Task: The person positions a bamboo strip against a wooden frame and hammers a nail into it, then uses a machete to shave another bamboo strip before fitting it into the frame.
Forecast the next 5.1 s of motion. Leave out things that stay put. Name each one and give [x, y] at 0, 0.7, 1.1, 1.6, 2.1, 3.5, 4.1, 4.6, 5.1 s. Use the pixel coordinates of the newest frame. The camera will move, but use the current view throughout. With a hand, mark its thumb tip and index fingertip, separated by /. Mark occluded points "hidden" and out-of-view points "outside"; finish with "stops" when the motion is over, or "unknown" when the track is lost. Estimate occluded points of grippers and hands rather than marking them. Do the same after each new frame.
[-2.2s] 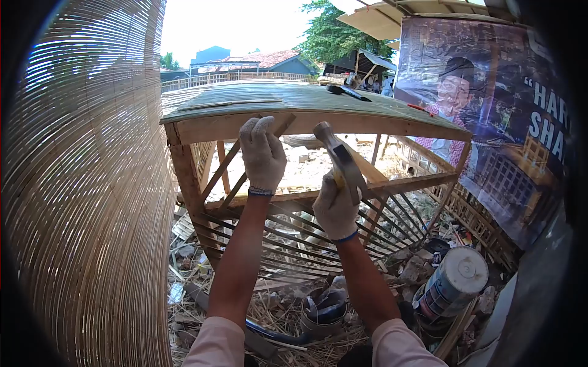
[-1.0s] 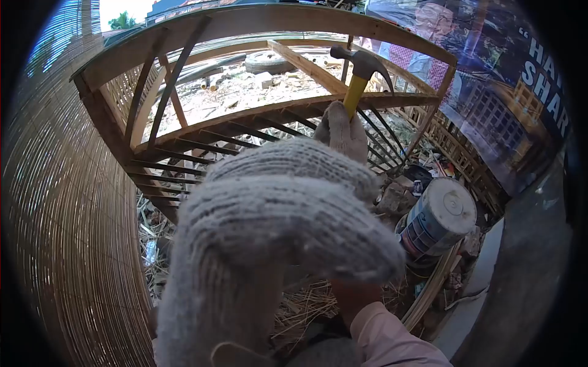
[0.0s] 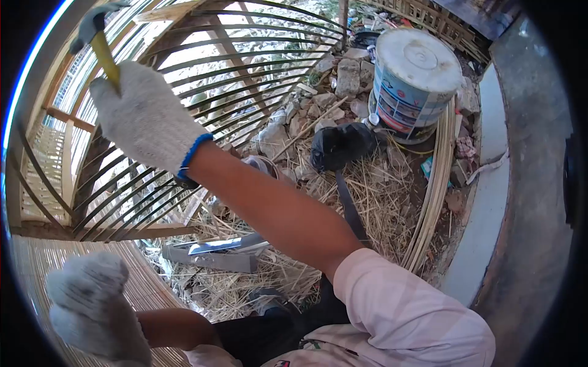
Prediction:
claw hammer with yellow and black handle: [110, 69] [72, 191] [136, 199] [159, 189] [196, 152] [344, 142] [351, 145] stops
black plastic bag: [345, 146] [345, 146] [345, 146] [331, 144] [329, 143] [330, 141] stops
left hand: [109, 364]/[62, 307] [268, 326]/[273, 324] [336, 180]/[336, 172] [322, 143]/[319, 141] [328, 139]/[319, 135] [324, 149]/[322, 146] [328, 147]/[324, 148] [327, 147]/[324, 146] [323, 138]/[320, 138]
right hand: [100, 90]/[115, 109] [109, 224]/[108, 216] [67, 217]/[64, 200] [96, 211]/[92, 198] [132, 148]/[132, 144] [342, 144]/[346, 148] [346, 146]/[349, 151] stops

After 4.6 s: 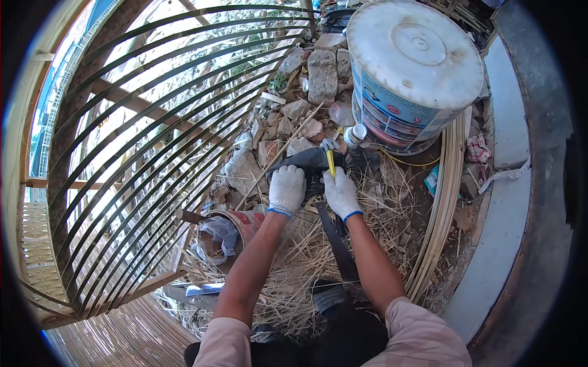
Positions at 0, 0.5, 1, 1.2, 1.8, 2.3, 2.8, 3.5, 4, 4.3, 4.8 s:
claw hammer with yellow and black handle: [332, 167] [331, 165] [325, 171] [327, 170] [329, 166] [332, 179] [199, 249] [89, 305] [79, 301] stops
left hand: [303, 179]/[299, 177] [292, 174]/[289, 174] [292, 187]/[293, 183] [294, 187]/[297, 184] [287, 181]/[287, 173] [114, 290]/[111, 277] [85, 318]/[82, 311] [80, 313]/[78, 313] stops
right hand: [326, 172]/[330, 176] [326, 172]/[330, 175] [319, 175]/[326, 176] [321, 175]/[327, 177] [323, 174]/[328, 176] [329, 191]/[325, 179] [205, 265]/[204, 248] [101, 318]/[94, 304] [89, 312]/[78, 296] [87, 308]/[72, 295] [90, 302]/[76, 304]

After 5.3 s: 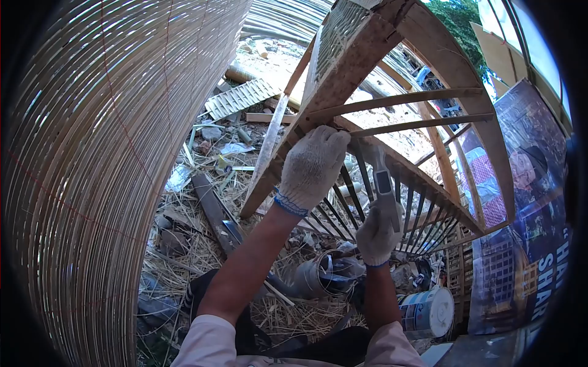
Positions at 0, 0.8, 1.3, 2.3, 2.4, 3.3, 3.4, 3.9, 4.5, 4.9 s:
claw hammer with yellow and black handle: [383, 193] [370, 178] [413, 216] [386, 188] [386, 192] [375, 195] [363, 187] [396, 203] [386, 197] [387, 196]
left hand: [341, 146]/[346, 139] [343, 144]/[344, 139] [345, 143]/[345, 137] [339, 144]/[337, 143] [338, 144]/[336, 142] [339, 144]/[334, 145] [338, 144]/[334, 145] [338, 142]/[334, 143] stops
right hand: [370, 203]/[379, 180] [370, 199]/[379, 177] [388, 223]/[385, 206] [384, 210]/[368, 212] [379, 213]/[367, 213] [357, 211]/[363, 209] [357, 208]/[363, 208] [386, 216]/[377, 217] [374, 212]/[371, 213] [378, 210]/[371, 211]

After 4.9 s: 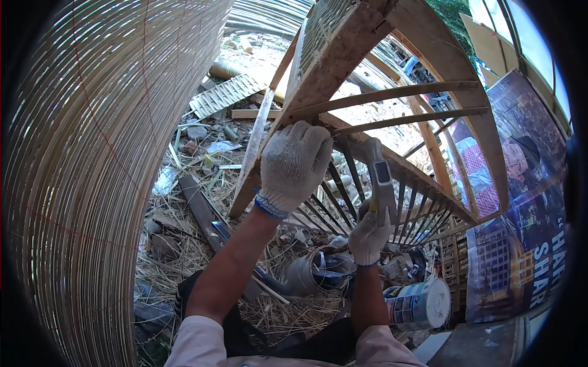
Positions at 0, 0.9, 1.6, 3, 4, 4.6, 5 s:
claw hammer with yellow and black handle: [379, 193] [372, 199] [348, 179] [392, 219] [389, 222] [388, 221] [383, 220]
left hand: [326, 139]/[323, 138] [325, 141]/[321, 142] [323, 139]/[319, 139] [332, 145]/[326, 144] [335, 145]/[328, 141] [337, 137]/[337, 131] [328, 135]/[328, 127]
right hand: [369, 208]/[362, 209] [363, 203]/[356, 206] [352, 198]/[353, 200] [390, 239]/[371, 244] [384, 245]/[370, 243] stops

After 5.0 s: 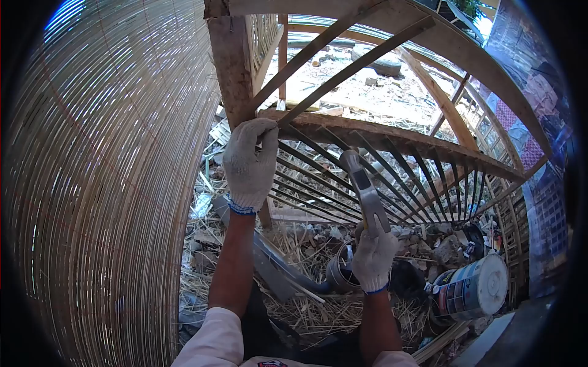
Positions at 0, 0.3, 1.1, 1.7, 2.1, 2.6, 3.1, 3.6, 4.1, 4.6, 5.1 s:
claw hammer with yellow and black handle: [368, 200] [365, 199] [346, 186] [327, 165] [341, 172] [352, 182] [338, 166] [351, 205] [336, 163] [352, 234] [335, 164]
left hand: [271, 130]/[268, 124] [276, 132]/[272, 124] [282, 130]/[278, 125] [283, 131]/[278, 128] [281, 130]/[275, 124] [287, 140]/[275, 123] [274, 144]/[274, 126] [279, 147]/[277, 125] [275, 148]/[276, 126] stops
right hand: [364, 225]/[358, 228] [361, 224]/[357, 228] [344, 212]/[341, 213] [329, 190]/[333, 192] [341, 197]/[340, 204] [349, 209]/[347, 215] [328, 188]/[334, 189] [332, 197]/[335, 199] [326, 191]/[331, 193] [328, 220]/[329, 215] [330, 190]/[333, 202]

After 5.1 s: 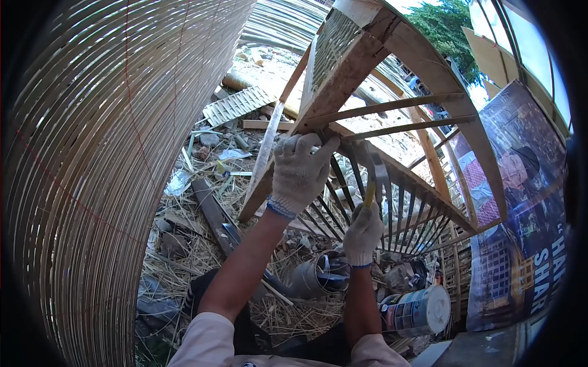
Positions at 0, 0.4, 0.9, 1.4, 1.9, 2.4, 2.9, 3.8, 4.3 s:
claw hammer with yellow and black handle: [372, 186] [380, 190] [404, 280] [357, 182] [367, 196] [375, 264] [360, 182] [365, 229] [363, 187]
left hand: [323, 158]/[335, 141] [320, 158]/[334, 142] [319, 158]/[329, 146] [312, 154]/[310, 141] [306, 142]/[294, 132] [307, 145]/[295, 135] [306, 146]/[293, 139] stops
right hand: [368, 206]/[356, 215] [369, 210]/[357, 215] [379, 238]/[362, 233] [352, 214]/[351, 220] [361, 215]/[354, 230] [361, 218]/[356, 223] [357, 202]/[350, 210] [355, 211]/[350, 220] [361, 204]/[356, 213]

